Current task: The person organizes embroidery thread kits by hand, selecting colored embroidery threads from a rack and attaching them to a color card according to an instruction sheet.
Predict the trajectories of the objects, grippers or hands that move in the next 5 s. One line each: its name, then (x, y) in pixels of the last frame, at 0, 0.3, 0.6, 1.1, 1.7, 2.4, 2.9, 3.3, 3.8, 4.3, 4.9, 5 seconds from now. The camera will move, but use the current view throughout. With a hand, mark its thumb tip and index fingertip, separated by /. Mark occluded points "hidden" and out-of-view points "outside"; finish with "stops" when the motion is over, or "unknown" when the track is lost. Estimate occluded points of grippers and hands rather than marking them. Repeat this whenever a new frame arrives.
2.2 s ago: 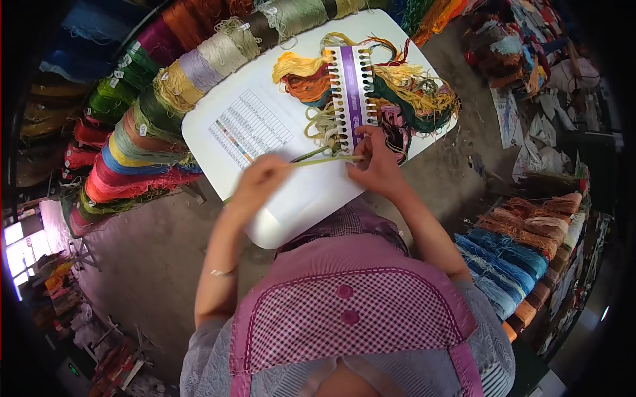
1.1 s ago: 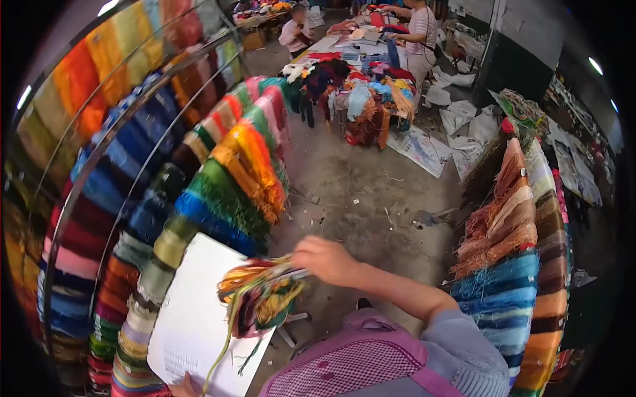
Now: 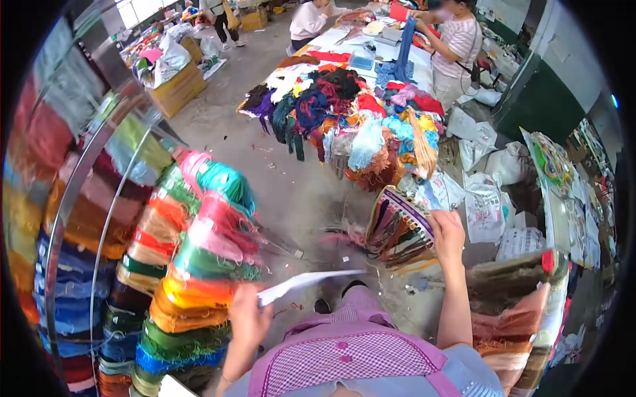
color card filled with threads: (407, 213) (353, 104) (319, 48) (305, 68) (260, 58) stops
printed instruction sheet: (303, 282) (325, 206) (295, 132) (272, 107) (253, 100) (253, 97) (258, 117) (265, 120) (261, 118) (264, 115) (261, 111) (258, 115)
dark brown thread bundle: (256, 96) (256, 96) (256, 96) (256, 96) (253, 94) (256, 91) (272, 87) (277, 87) (266, 90) (285, 84) (273, 87) (273, 87)
stack of empty thread cards: hidden hidden hidden hidden (241, 86) (241, 86) (241, 86) (251, 92) (253, 99) (258, 104) stops
left hand: (268, 303)/(262, 292) (297, 215)/(286, 209) (285, 141)/(272, 136) (262, 117)/(259, 117) (244, 114)/(242, 112) (246, 109)/(245, 108) (246, 118)/(247, 125) (251, 120)/(250, 125) (253, 119)/(247, 121) (266, 115)/(260, 114) (256, 112)/(249, 112) (251, 116)/(243, 116)
right hand: (431, 219)/(433, 215) (391, 140)/(391, 137) (345, 68)/(346, 69) (308, 74)/(307, 68) (259, 109)/(251, 102) (271, 98)/(261, 98) (281, 91)/(279, 82) (285, 91)/(285, 84) (276, 94)/(265, 90) (291, 88)/(285, 86) (260, 100)/(255, 95) (260, 104)/(254, 97)

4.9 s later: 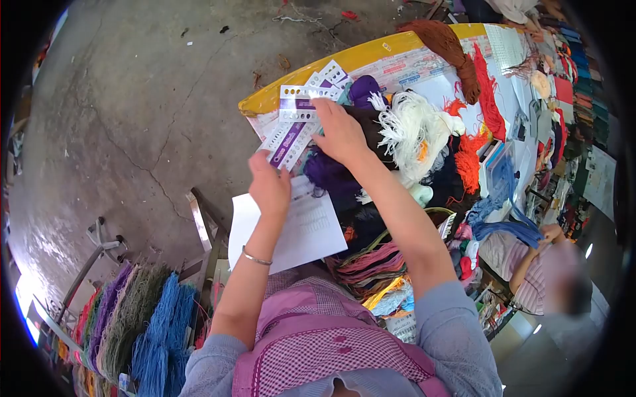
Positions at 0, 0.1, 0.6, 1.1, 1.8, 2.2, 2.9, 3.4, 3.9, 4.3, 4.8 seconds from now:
printed instruction sheet: (293, 226) (284, 224) (276, 217) (271, 221) (275, 215) (267, 227) (245, 244) (251, 220) (243, 244) (239, 207) (235, 250)
white and purple cross stitch card: hidden hidden hidden hidden hidden hidden hidden hidden (298, 133) (309, 157) (355, 292)
left hand: (286, 170)/(270, 155) (271, 165)/(252, 153) (285, 167)/(283, 162) (273, 146)/(261, 135) (281, 160)/(278, 153) (257, 170)/(254, 170) (288, 285)/(269, 282) (253, 269)/(236, 271) (209, 254)/(202, 259) (196, 292)/(201, 290) outside
right hand: (318, 137)/(317, 106) (312, 130)/(312, 97) (323, 128)/(309, 109) (336, 133)/(332, 126) (342, 133)/(332, 124) (339, 135)/(324, 116) (386, 295)/(388, 291) (329, 246)/(336, 240) (284, 167)/(298, 163) (342, 204)/(345, 206) (421, 346)/(420, 337)

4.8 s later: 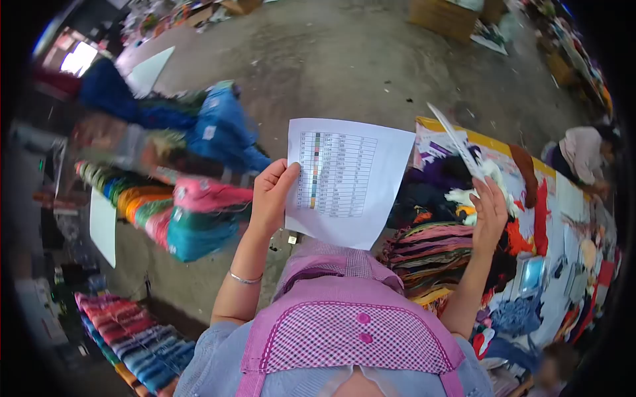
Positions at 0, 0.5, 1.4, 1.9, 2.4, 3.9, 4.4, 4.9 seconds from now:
printed instruction sheet: (343, 182) (262, 215) (171, 282) (131, 274) (102, 211) stops
white and purple cross stitch card: (457, 144) (363, 248) (136, 306) (103, 274) (103, 220) stops
left hand: (295, 167)/(302, 173) (166, 267)/(172, 260) (117, 323)/(119, 320) (89, 297)/(90, 295) (53, 311)/(52, 311) (54, 213)/(54, 212) (76, 169)/(77, 169) (76, 170)/(76, 171)
right hand: (484, 194)/(485, 181) (380, 198)/(374, 194) (131, 305)/(129, 300) (98, 273)/(97, 265) (98, 223)/(95, 215) (55, 217)/(50, 209) (53, 195)/(50, 191) (72, 198)/(72, 197)

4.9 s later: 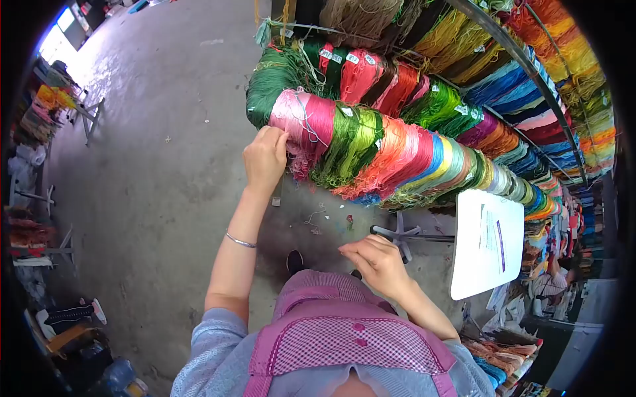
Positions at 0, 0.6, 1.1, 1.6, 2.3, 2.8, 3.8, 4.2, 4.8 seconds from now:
pink thread strand: (288, 134) (293, 161) (337, 207) (292, 141) (367, 275) (446, 276) (445, 269) (441, 263) (436, 268)
left hand: (287, 134)/(281, 139) (292, 190)/(286, 191) (287, 137)/(282, 133) (289, 151)/(286, 154) (309, 252)/(310, 248) (447, 260)/(453, 268) (449, 268)/(454, 262) (442, 262)/(447, 258) (438, 255)/(445, 254)
right hand: (350, 256)/(347, 250) (304, 160)/(295, 156) (380, 297)/(381, 297) (377, 246)/(371, 249) (407, 308)/(409, 310) (450, 283)/(445, 281) (445, 276)/(445, 270) (445, 272)/(443, 269) (438, 275)/(435, 266)

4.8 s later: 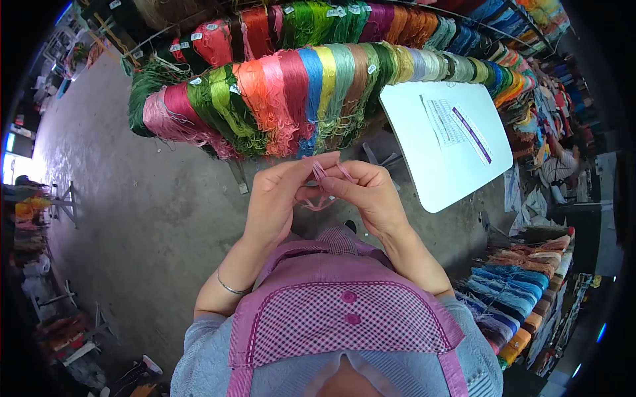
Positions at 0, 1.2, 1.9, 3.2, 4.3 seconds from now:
printed instruction sheet: (452, 127) (452, 127) (460, 143) (456, 134) (456, 134)
white and purple cross stitch card: (472, 135) (472, 135) (472, 135) (491, 150) (486, 159)
pink thread strand: (320, 179) (336, 162) (509, 161) (485, 130) (476, 139)
left hand: (306, 162)/(328, 158) (326, 163)/(333, 148) (448, 117)/(439, 120) (478, 128)/(478, 122) (475, 140)/(476, 138)
right hand: (328, 187)/(320, 177) (351, 164)/(341, 168) (566, 180)/(565, 180) (483, 133)/(483, 127) (475, 136)/(471, 126)

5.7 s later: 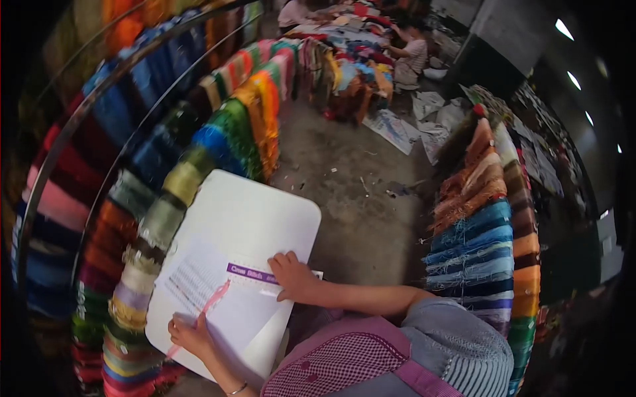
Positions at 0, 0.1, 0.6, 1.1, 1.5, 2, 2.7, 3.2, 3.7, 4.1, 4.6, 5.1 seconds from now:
color card filled with threads: (310, 62) (310, 62) (310, 62) (310, 62) (310, 62) (310, 62) (310, 62) (310, 62) (310, 62) (316, 54) (309, 42) (316, 35)
printed instruction sheet: (214, 293) (212, 289) (244, 282) (383, 154) (412, 139) (394, 96) (358, 43) (338, 58) (332, 41) stops
white and purple cross stitch card: (268, 277) (268, 278) (314, 256) (475, 227) (490, 209) (434, 120) (363, 56) (349, 72) (343, 58) stops
pink thread strand: (207, 308) (206, 304) (213, 292) (429, 185) (450, 156) (402, 99) (349, 51) (330, 65) (328, 50) stops
dark brown thread bundle: hidden hidden hidden hidden hidden hidden (275, 53) (275, 53) (280, 48) (282, 39) stops
black-brown thread skein: hidden hidden hidden hidden hidden hidden (324, 47) (324, 47) (324, 47) (324, 47) (312, 58) (316, 35)
left hand: (198, 320)/(173, 317) (199, 318)/(170, 317) (208, 289)/(198, 287) (371, 161)/(369, 156) (399, 134)/(396, 131) (376, 98)/(376, 97) (342, 58)/(340, 57) (283, 49)/(281, 49) (279, 48)/(276, 47) (309, 43)/(304, 45) (298, 40)/(298, 40) (312, 25)/(311, 28)
right hand: (281, 300)/(273, 264) (282, 298)/(276, 264) (334, 253)/(327, 247) (481, 225)/(484, 226) (499, 209)/(501, 212) (441, 124)/(443, 123) (367, 58)/(368, 59) (350, 70)/(353, 71) (342, 54)/(344, 54) (316, 40)/(315, 40) (315, 47)/(315, 45) (321, 25)/(320, 24)

